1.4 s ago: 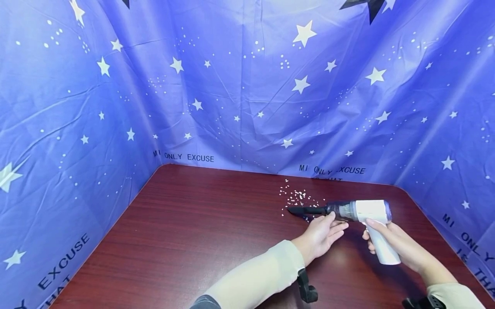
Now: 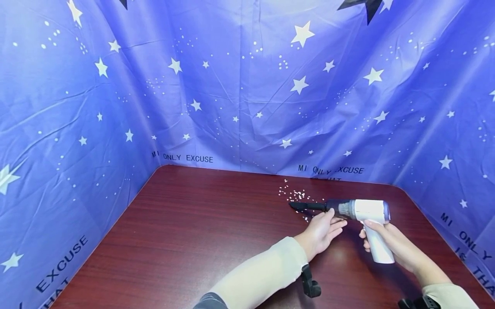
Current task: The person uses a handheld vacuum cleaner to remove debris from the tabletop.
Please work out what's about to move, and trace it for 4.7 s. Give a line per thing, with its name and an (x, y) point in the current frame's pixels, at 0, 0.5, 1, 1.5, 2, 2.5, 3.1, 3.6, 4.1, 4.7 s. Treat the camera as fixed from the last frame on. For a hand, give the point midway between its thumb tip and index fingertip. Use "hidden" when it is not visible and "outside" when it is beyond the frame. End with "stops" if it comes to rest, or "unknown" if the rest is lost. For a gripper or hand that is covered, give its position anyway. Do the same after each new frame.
white handheld vacuum cleaner with black nozzle: (361, 210) (361, 208) (356, 208) (350, 204) (343, 200) (336, 195) (338, 196) (344, 198) (356, 198) (364, 202)
left hand: (339, 212) (341, 207) (338, 207) (333, 202) (330, 197) (326, 194) (328, 197) (331, 200) (342, 201) (347, 206)
right hand: (368, 227) (368, 224) (363, 223) (355, 219) (345, 212) (337, 207) (342, 209) (348, 211) (360, 211) (368, 213)

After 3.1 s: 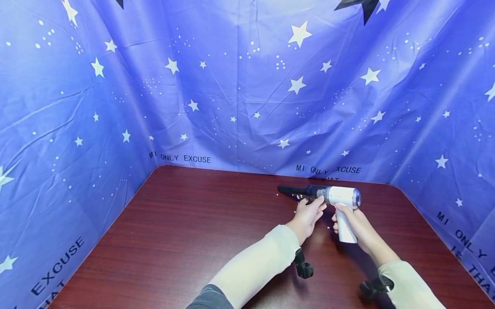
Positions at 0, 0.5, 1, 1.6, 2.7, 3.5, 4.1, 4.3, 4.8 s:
white handheld vacuum cleaner with black nozzle: (336, 196) (341, 198) (354, 197) (361, 201) (359, 205) (376, 211) (386, 216) (391, 217) (396, 222)
left hand: (326, 197) (329, 200) (340, 201) (345, 205) (342, 207) (357, 214) (365, 216) (368, 219) (369, 224)
right hand: (340, 209) (346, 211) (358, 211) (365, 213) (364, 218) (381, 226) (391, 231) (398, 235) (403, 240)

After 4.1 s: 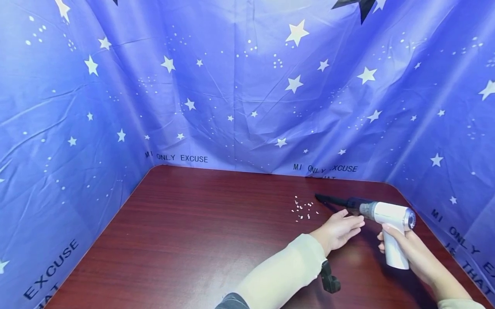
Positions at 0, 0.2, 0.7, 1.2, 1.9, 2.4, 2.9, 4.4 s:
white handheld vacuum cleaner with black nozzle: (382, 214) (387, 215) (392, 220) (389, 218) (410, 226) (402, 224) (394, 220) (369, 207)
left hand: (362, 215) (365, 217) (366, 222) (363, 223) (380, 237) (372, 234) (366, 228) (346, 214)
right hand: (388, 229) (394, 233) (399, 238) (398, 236) (419, 244) (411, 241) (403, 237) (377, 222)

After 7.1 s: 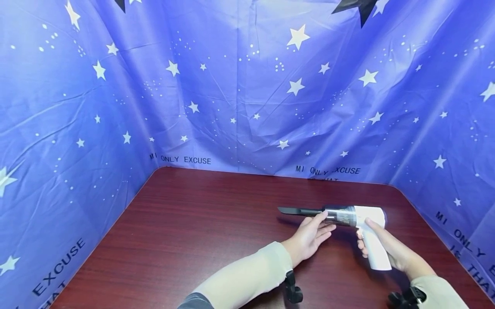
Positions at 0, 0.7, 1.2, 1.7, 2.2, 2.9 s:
white handheld vacuum cleaner with black nozzle: (362, 217) (341, 210) (321, 206) (304, 207) (295, 210) (291, 213)
left hand: (331, 215) (310, 205) (293, 202) (277, 202) (269, 208) (266, 213)
right hand: (367, 230) (344, 223) (324, 221) (312, 227) (304, 232) (304, 231)

